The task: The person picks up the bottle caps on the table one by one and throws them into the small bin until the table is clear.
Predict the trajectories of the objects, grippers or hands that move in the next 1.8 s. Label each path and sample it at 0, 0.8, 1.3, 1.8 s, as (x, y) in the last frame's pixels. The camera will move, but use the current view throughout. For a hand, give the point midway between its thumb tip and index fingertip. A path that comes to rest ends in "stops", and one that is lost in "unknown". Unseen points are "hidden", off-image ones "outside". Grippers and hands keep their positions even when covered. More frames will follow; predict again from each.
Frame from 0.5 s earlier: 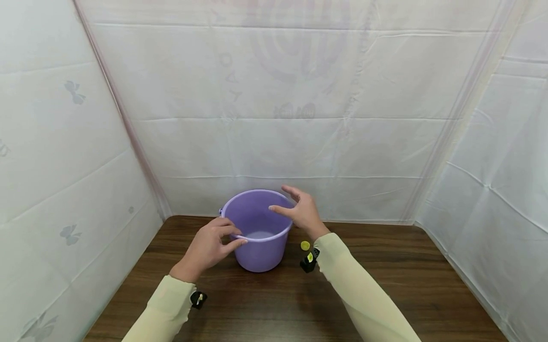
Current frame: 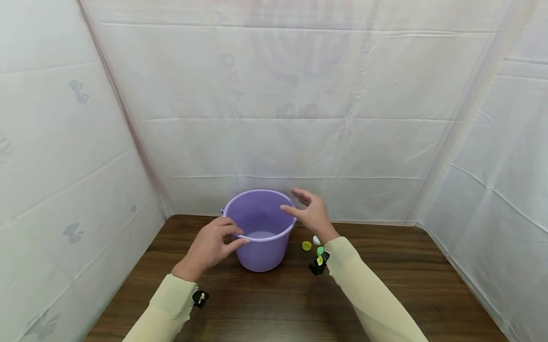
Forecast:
right hand: (279, 199) (301, 214) (316, 224) (324, 233)

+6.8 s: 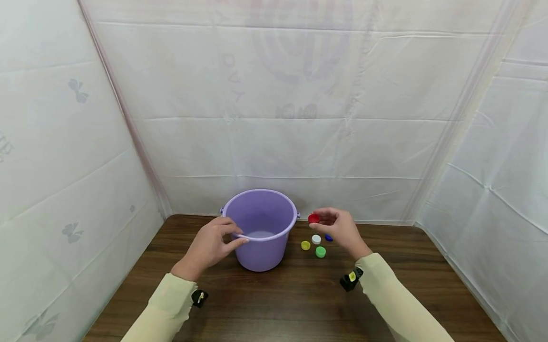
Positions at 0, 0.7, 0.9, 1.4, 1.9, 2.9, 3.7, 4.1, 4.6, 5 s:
red bottle cap: (313, 219) (299, 213) (294, 210) (286, 208) (282, 206) hidden hidden hidden hidden hidden
right hand: (305, 221) (289, 215) (284, 213) (276, 210) (272, 208) (280, 200) (307, 220) (311, 237) (312, 250) (312, 252)

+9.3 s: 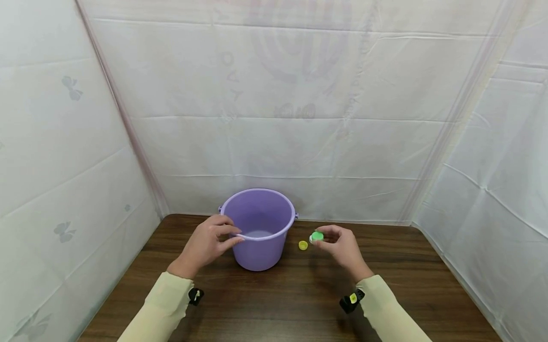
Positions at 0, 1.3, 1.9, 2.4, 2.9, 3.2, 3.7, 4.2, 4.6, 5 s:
green bottle cap: (318, 237) (310, 221) (302, 216) (293, 212) (284, 210) (283, 209) (280, 209) (276, 228) hidden hidden
right hand: (309, 238) (300, 223) (293, 218) (283, 214) (274, 212) (272, 211) (270, 210) (269, 206) (271, 206) (279, 208)

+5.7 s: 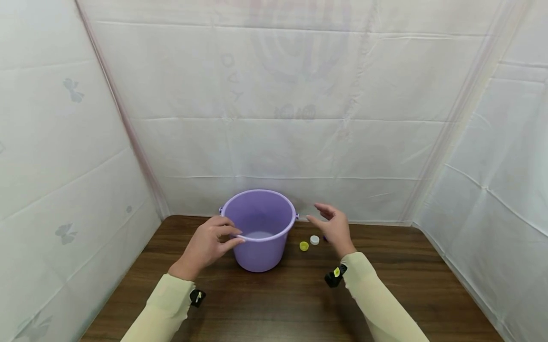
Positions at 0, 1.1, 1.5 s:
right hand: (303, 211) (318, 225) (321, 231)

